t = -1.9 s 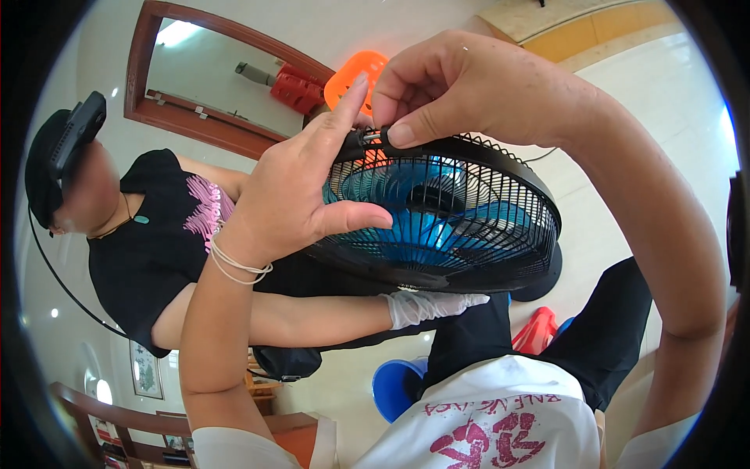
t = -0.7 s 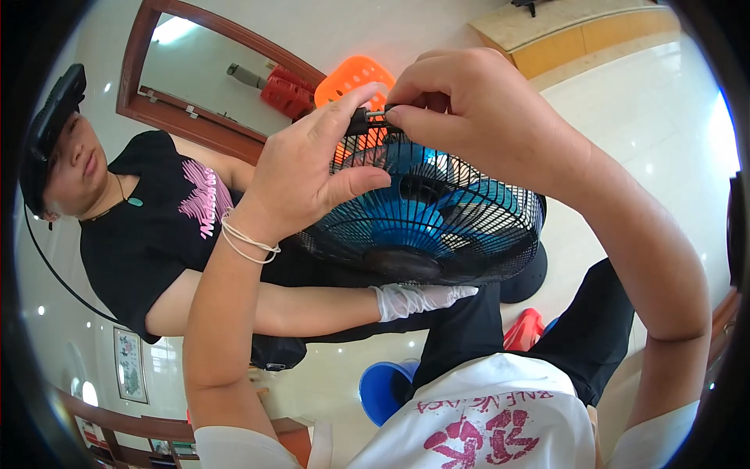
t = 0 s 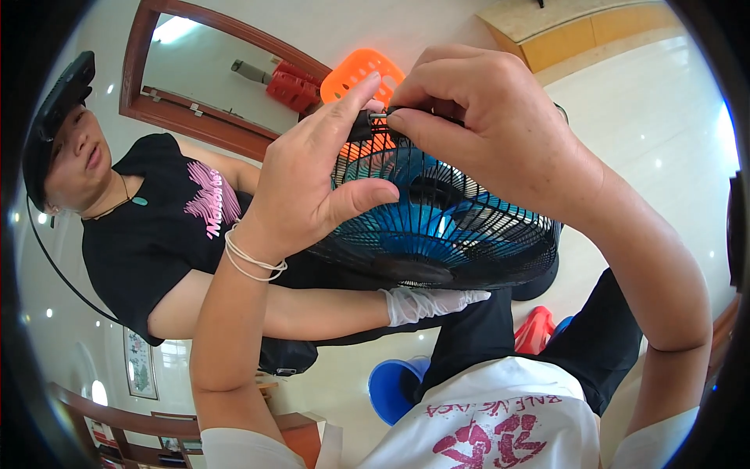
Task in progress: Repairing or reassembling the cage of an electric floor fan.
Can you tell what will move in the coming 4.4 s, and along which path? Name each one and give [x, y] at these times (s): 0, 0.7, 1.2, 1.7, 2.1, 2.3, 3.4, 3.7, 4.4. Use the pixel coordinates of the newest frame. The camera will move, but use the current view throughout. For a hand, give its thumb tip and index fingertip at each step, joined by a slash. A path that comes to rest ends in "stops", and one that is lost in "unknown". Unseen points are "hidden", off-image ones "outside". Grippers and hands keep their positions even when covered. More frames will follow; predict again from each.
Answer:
black wire fan cage with blue blades: [429, 208] [427, 208] [425, 211] [435, 206] [426, 208] [415, 211] [423, 206] [412, 205] [400, 219]
left hand: [400, 204]/[368, 81] [407, 186]/[384, 74] [403, 162]/[377, 73] [396, 145]/[375, 61] [402, 152]/[379, 69] [409, 163]/[383, 70] [384, 208]/[380, 62] [387, 188]/[384, 49] [409, 190]/[343, 28]
right hand: [415, 115]/[416, 105] [413, 108]/[410, 94] [411, 94]/[408, 83] [378, 84]/[392, 72] [413, 89]/[414, 81] [411, 92]/[409, 83] [396, 85]/[398, 78] [393, 79]/[397, 68] [379, 81]/[383, 62]

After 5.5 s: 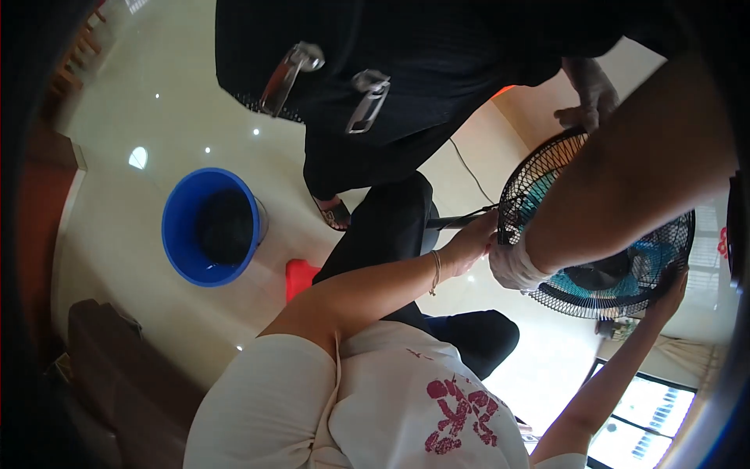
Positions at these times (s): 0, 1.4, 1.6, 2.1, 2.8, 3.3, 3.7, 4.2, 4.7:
black wire fan cage with blue blades: [598, 225] [603, 220] [599, 213] [591, 218] [590, 216] [595, 195] [564, 182] [588, 194] [593, 198]
left hand: [503, 216]/[513, 214] [521, 234]/[514, 232] [515, 230]/[510, 229] [508, 256]/[504, 228] [480, 247]/[484, 227] [448, 229]/[453, 211] [402, 235]/[413, 216] [456, 219]/[462, 202] [493, 214]/[499, 219]
right hand: [685, 269]/[679, 258] [689, 262]/[684, 252] [689, 266]/[683, 255] [684, 258]/[680, 244] [681, 236]/[671, 222] [690, 216]/[676, 202] [686, 222]/[674, 208] [679, 212]/[667, 201] [684, 167]/[674, 161]

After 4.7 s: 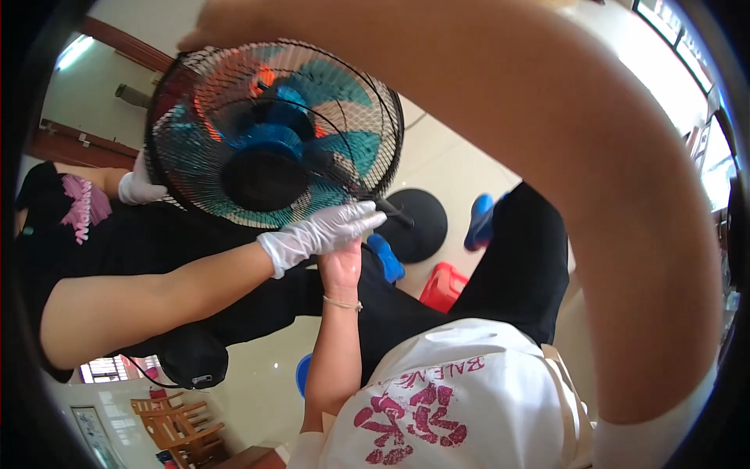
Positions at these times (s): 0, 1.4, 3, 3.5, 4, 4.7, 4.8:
black wire fan cage with blue blades: [275, 135] [251, 152] [285, 138] [260, 144] [222, 144] [212, 138] [210, 139]
left hand: [321, 227]/[335, 210] [308, 222]/[356, 200] [324, 245]/[317, 237] [295, 249]/[285, 239] [190, 214]/[156, 221] [186, 112]/[157, 77] [183, 116]/[153, 80]
right hand: [171, 54]/[198, 34] [159, 78]/[174, 66] [191, 45]/[215, 40] [190, 44]/[212, 41] [187, 53]/[206, 47] [170, 1]/[198, 32] outside/[197, 29]

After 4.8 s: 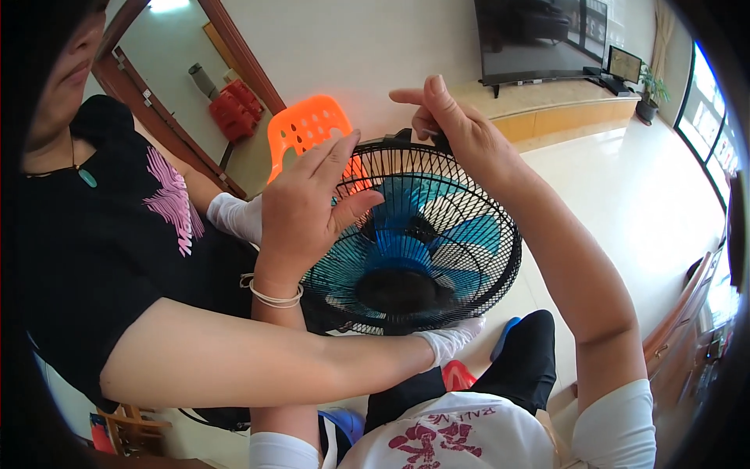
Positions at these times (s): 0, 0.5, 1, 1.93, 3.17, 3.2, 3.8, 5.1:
black wire fan cage with blue blades: [407, 238] [426, 235] [431, 227] [430, 230] [440, 236] [439, 236] [437, 232] [448, 229]
left hand: [384, 200]/[353, 134] [392, 200]/[365, 130] [402, 202]/[378, 131] [402, 190]/[394, 127] [440, 204]/[436, 138] [443, 204]/[439, 139] [429, 225]/[393, 129] [427, 231]/[402, 125]
right hand: [431, 78]/[401, 107] [447, 88]/[390, 98] [446, 75]/[384, 96] [402, 68]/[368, 98] [460, 153]/[446, 133] [461, 170]/[448, 145] [455, 171]/[446, 152] [452, 170]/[444, 157]

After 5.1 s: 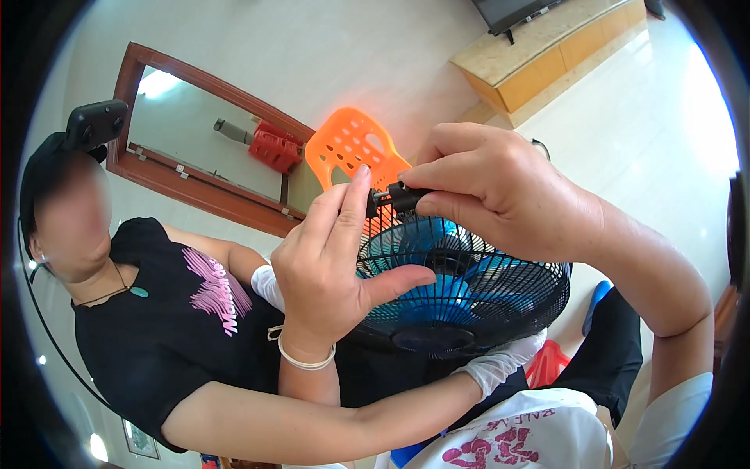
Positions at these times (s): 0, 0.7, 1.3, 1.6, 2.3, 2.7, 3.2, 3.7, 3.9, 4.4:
black wire fan cage with blue blades: [448, 277] [449, 283] [455, 283] [451, 282] [453, 280] [468, 281] [476, 274] [447, 271] [442, 270] [408, 248]
left hand: [432, 276]/[361, 171] [429, 278]/[359, 175] [429, 278]/[418, 206] [430, 273]/[418, 199] [431, 268]/[407, 196] [435, 270]/[416, 195] [413, 255]/[378, 185] [308, 272]/[307, 237] [498, 325]/[510, 302] [470, 304]/[480, 289]
right hand: [435, 204]/[424, 188] [423, 209]/[424, 196] [429, 205]/[414, 186] [428, 206]/[415, 191] [411, 177]/[405, 177] [431, 95]/[391, 107] [557, 148]/[527, 148] [545, 263]/[541, 249] [540, 272]/[538, 246] [594, 265]/[597, 249]

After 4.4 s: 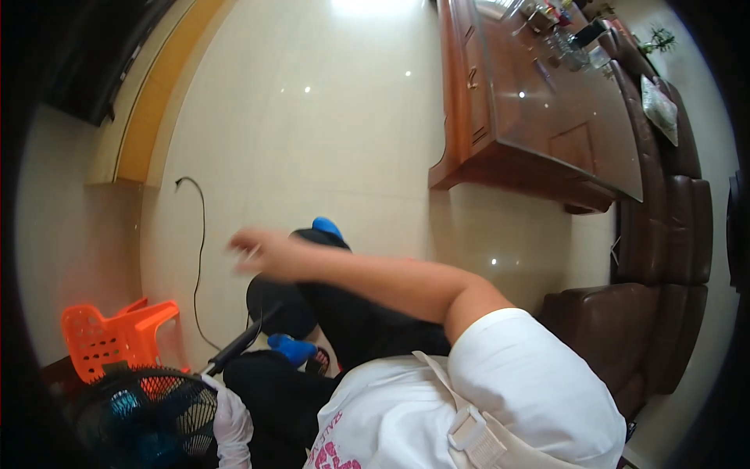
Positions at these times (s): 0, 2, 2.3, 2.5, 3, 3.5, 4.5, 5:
black wire fan cage with blue blades: [146, 416] [137, 459] [127, 451] [120, 458] [119, 468] hidden hidden hidden

